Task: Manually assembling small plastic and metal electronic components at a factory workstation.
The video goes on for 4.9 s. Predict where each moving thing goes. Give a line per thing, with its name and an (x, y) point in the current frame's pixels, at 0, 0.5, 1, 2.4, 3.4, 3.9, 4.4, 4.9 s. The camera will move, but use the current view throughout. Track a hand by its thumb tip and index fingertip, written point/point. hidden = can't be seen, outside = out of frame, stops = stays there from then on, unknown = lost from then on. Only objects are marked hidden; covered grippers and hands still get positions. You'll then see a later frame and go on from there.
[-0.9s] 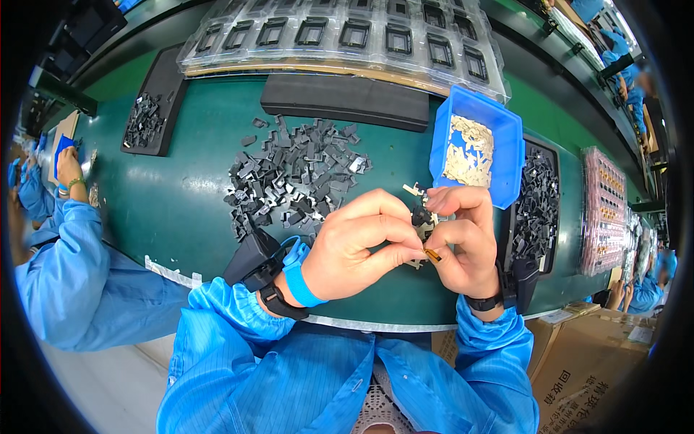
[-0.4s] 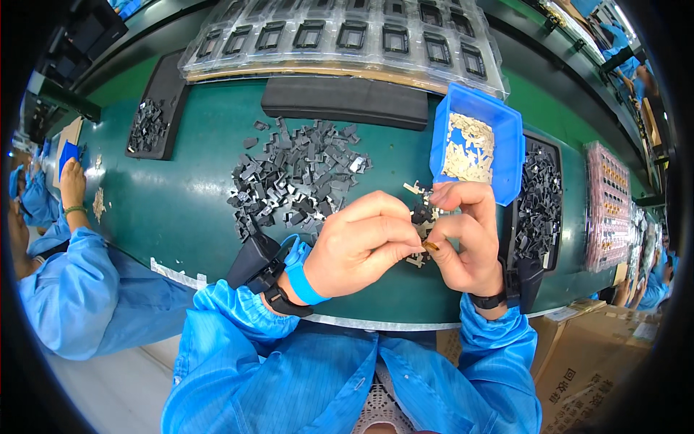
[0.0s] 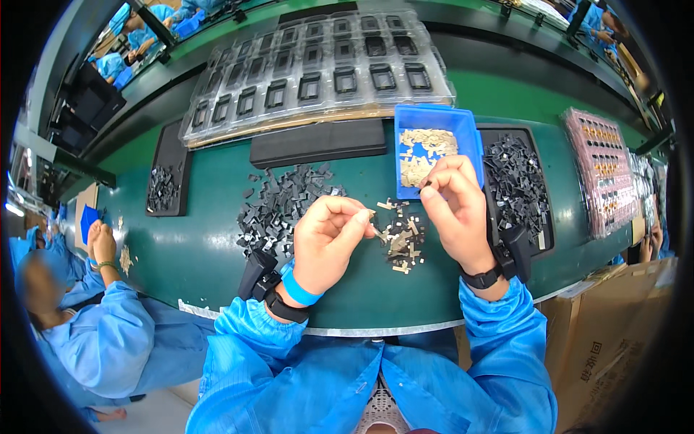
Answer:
small black plastic piece: hidden hidden (315, 248) (379, 221) (380, 223) (381, 224) stops
small black and amber adhesive strip: (427, 186) (456, 160) (442, 164) hidden hidden hidden hidden hidden
tiny beige backing paper: (372, 214) (402, 156) hidden hidden hidden hidden hidden hidden
left hand: (366, 221)/(362, 218) (396, 165)/(398, 157) (325, 256)/(322, 241) (369, 227)/(372, 218) unknown
right hand: (424, 197)/(431, 197) (450, 171)/(455, 174) (446, 173)/(452, 177) (398, 224)/(405, 226) (395, 233)/(402, 232) stops

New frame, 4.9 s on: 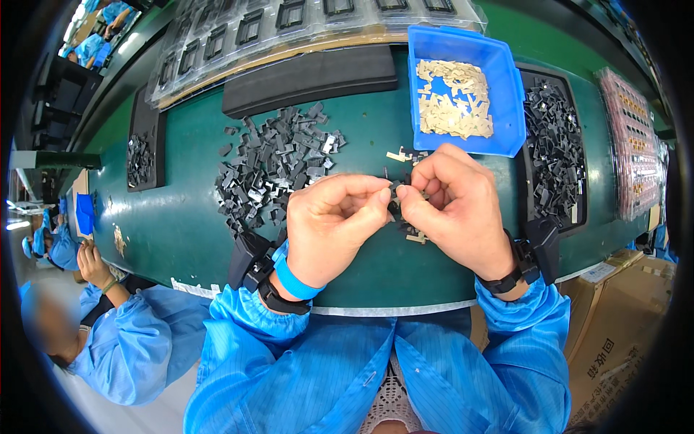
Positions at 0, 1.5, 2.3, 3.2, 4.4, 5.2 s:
small black plastic piece: (395, 190) (396, 189) (391, 187) (397, 175) (401, 190) hidden
left hand: (381, 199)/(382, 187) (377, 195)/(386, 185) (375, 192)/(388, 185) (380, 201)/(394, 185) (386, 204)/(393, 188) (376, 179)/(376, 152)
right hand: (407, 196)/(421, 195) (401, 200)/(409, 208) (412, 194)/(402, 218) (397, 202)/(404, 204) (418, 185)/(416, 197) (434, 225)/(437, 215)

